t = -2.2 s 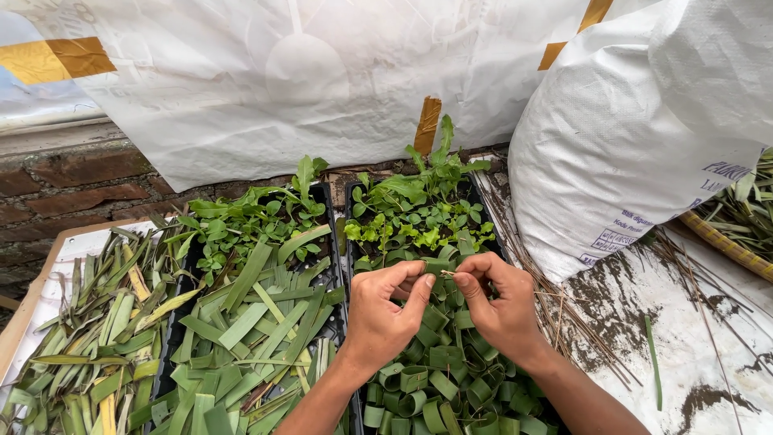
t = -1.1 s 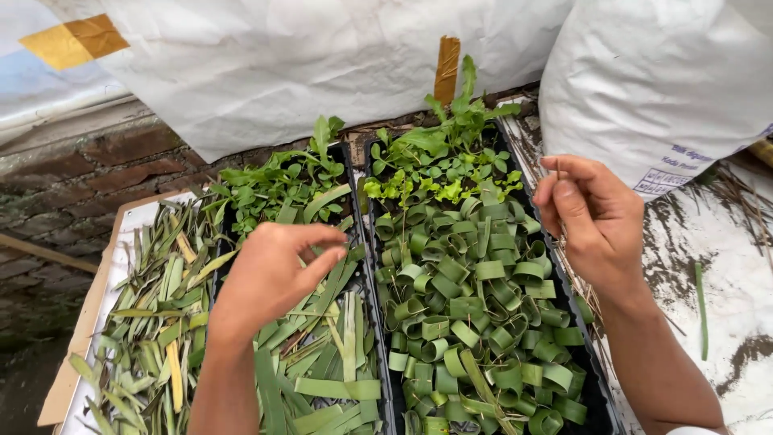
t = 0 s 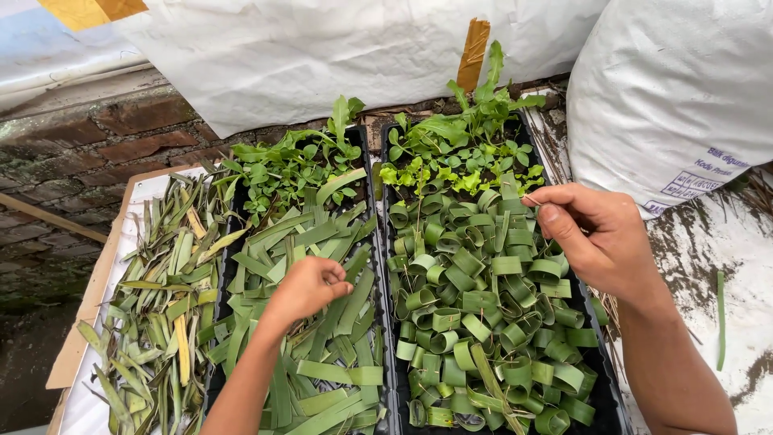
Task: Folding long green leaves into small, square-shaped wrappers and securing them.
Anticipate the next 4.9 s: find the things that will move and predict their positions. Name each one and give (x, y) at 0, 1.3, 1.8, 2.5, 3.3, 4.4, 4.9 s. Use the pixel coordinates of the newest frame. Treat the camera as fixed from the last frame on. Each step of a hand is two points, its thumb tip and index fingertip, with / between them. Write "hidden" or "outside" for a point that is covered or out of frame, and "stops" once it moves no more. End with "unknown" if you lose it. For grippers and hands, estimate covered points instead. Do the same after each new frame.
green leaf strip: hidden hidden (346, 300) (442, 247) (472, 239) (472, 226) (476, 219)
thin wooden stick: (531, 199) (518, 208) (517, 209) (488, 275) (520, 282) (518, 225) (529, 212)
left hand: (350, 289)/(346, 292) (294, 283)/(285, 291) (338, 288)/(338, 292) (429, 199)/(421, 187) (427, 206)/(429, 224) (448, 217)/(479, 209) (446, 217)/(459, 208)
right hand: (543, 210)/(527, 204) (529, 217)/(512, 209) (526, 217)/(510, 209) (469, 251)/(455, 250) (484, 250)/(474, 247) (488, 233)/(476, 248) (483, 225)/(480, 239)

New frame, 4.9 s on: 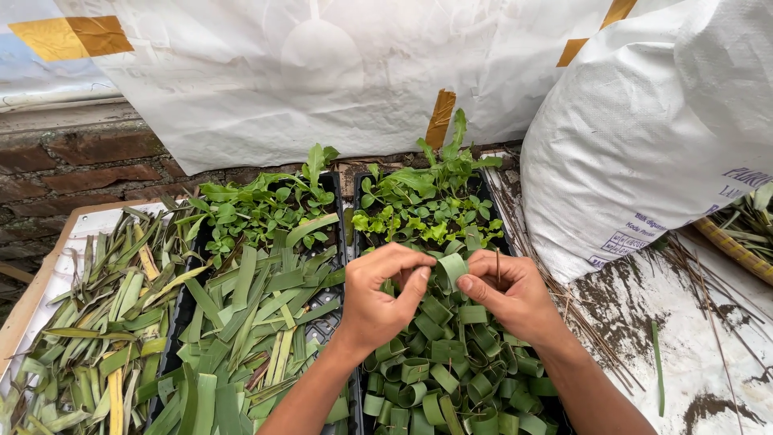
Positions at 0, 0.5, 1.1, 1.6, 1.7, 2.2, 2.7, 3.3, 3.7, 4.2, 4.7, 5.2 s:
green leaf strip: (451, 271) (453, 261) (440, 258) (458, 266) (459, 265) (458, 266) (439, 256) (439, 257) (446, 266) (444, 255) (446, 268) (449, 276)
thin wooden stick: (498, 266) (507, 263) (459, 270) hidden hidden hidden (464, 262) (454, 269) (452, 268) (450, 267) (456, 271) (459, 279)
left hand: (424, 268)/(436, 260) (455, 285)/(451, 268) (445, 273)/(446, 263) (467, 289)/(463, 263) (462, 286)/(460, 263) (468, 290)/(468, 259) (446, 268)/(448, 251) (447, 273)/(449, 257) (440, 276)/(445, 265) (437, 264)/(442, 255) (437, 268)/(446, 266) (443, 274)/(453, 273)
right hand: (456, 276)/(453, 289) (464, 277)/(463, 259) (469, 275)/(464, 275) (465, 274)/(467, 276) (466, 272)/(468, 274) (464, 270)/(468, 271) (466, 266)/(456, 266) (461, 282)/(460, 274) (456, 283)/(456, 279) (458, 267)/(454, 273) (462, 266)/(454, 274) (463, 268)/(459, 286)

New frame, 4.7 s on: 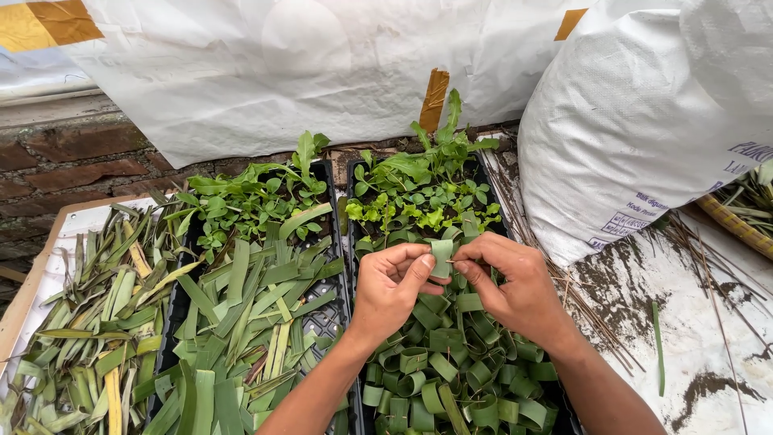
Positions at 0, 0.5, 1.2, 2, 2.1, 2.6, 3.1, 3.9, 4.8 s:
thin wooden stick: (451, 261) (454, 269) (452, 267) (447, 259) hidden hidden hidden hidden (525, 219)
left hand: (431, 258)/(441, 256) (438, 264)/(448, 263) (434, 266)/(445, 265) (435, 257)/(443, 257) (438, 262)/(443, 265) (434, 265)/(439, 262) (447, 271)/(450, 269) (437, 263)/(443, 264) (324, 260)/(329, 246)
right hand: (457, 256)/(449, 264) (457, 258)/(454, 277) (460, 262)/(455, 270) (455, 253)/(448, 261) (454, 255)/(452, 261) (524, 220)/(523, 218) (461, 262)/(463, 267) (465, 255)/(464, 238) (528, 228)/(509, 225)

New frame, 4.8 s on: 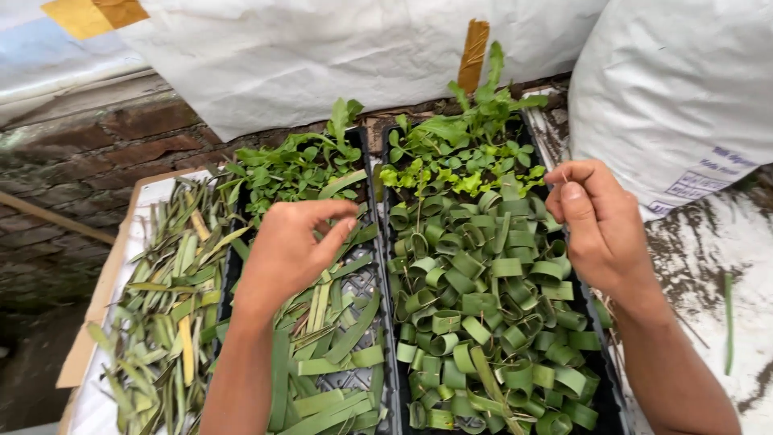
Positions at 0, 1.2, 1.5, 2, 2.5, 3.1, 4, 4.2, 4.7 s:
thin wooden stick: (564, 176) (516, 202) (515, 202) (507, 206) (506, 208) (497, 213) (484, 223) (484, 223) (476, 226)
yellow-green leaf strip: hidden (341, 249) (359, 334) stops
pale green leaf strip: hidden hidden hidden (297, 278) (299, 280) (337, 319) stops
left hand: (352, 221)/(358, 209) (316, 273)/(319, 279) (309, 303)/(309, 304) (305, 262)/(305, 259) (315, 289)/(296, 288) (333, 296)/(326, 264) (302, 272)/(274, 239) (341, 312)/(339, 283) (278, 267)/(267, 266)
right hand: (566, 186)/(546, 183) (521, 213)/(509, 208) (519, 213)/(507, 209) (514, 218)/(502, 214) (514, 218)/(501, 215) (505, 223)/(493, 219) (493, 231)/(479, 228) (494, 231)/(480, 228) (489, 235)/(475, 232)

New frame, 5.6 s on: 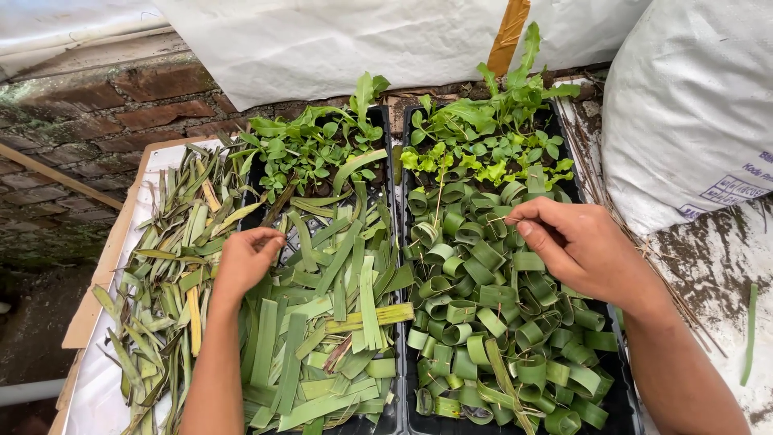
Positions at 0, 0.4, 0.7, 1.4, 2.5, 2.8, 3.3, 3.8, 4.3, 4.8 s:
dark green leaf strip: hidden hidden hidden (319, 257) (435, 212) (487, 213) (491, 231) (492, 214) (504, 204) (512, 209)
thin wooden stick: (505, 219) (502, 219) (496, 221) (495, 222) (520, 273) (529, 290) (518, 287) (524, 291) (570, 209) (561, 204)
left hand: (281, 244)/(287, 239) (315, 258)/(322, 256) (351, 250)/(341, 248) (318, 233)/(311, 227) (435, 179)/(447, 200) (499, 185)/(505, 190) (490, 189)/(487, 164) (487, 186)/(480, 151) (483, 197)/(502, 188) (496, 210)/(511, 205)
right hand: (521, 230)/(505, 223) (520, 229)/(504, 224) (513, 231)/(499, 226) (512, 233)/(499, 226) (490, 250)/(491, 222) (514, 243)/(499, 239) (497, 244)/(484, 242) (503, 247)/(486, 241) (498, 224)/(500, 221) (502, 235)/(511, 238)

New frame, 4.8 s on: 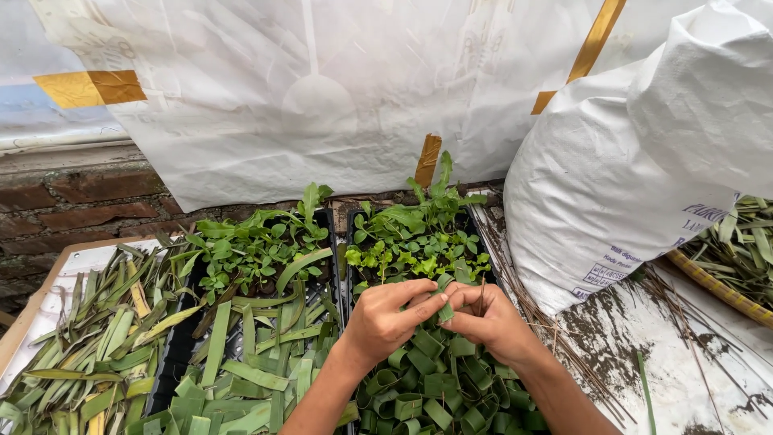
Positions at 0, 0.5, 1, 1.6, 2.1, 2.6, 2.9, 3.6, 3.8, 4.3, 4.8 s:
dark green leaf strip: (444, 298) (442, 296) (446, 290) (446, 287) (450, 291) (430, 280) (430, 280) (430, 284) (433, 284) (420, 277) (435, 282)
thin wooden stick: (482, 292) (490, 291) (499, 290) (501, 291) (481, 290) (461, 288) (449, 288) (446, 297) (456, 308) (453, 303) (451, 297)
left hand: (431, 300)/(443, 294) (425, 291)/(434, 279) (438, 297)/(441, 291) (443, 299)/(442, 291) (461, 311)/(451, 300) (439, 295)/(443, 277) (440, 294)/(447, 282) (441, 294)/(446, 292) (438, 299)/(441, 286) (432, 292)/(432, 276) (445, 298)/(452, 286)
right hand: (439, 322)/(447, 324) (446, 313)/(447, 318) (448, 305)/(440, 299) (448, 305)/(448, 299) (457, 300)/(457, 298) (465, 291)/(455, 296) (456, 299)/(450, 291) (454, 299)/(446, 302) (504, 273)/(492, 277) (476, 290)/(469, 293) (459, 308)/(454, 301)

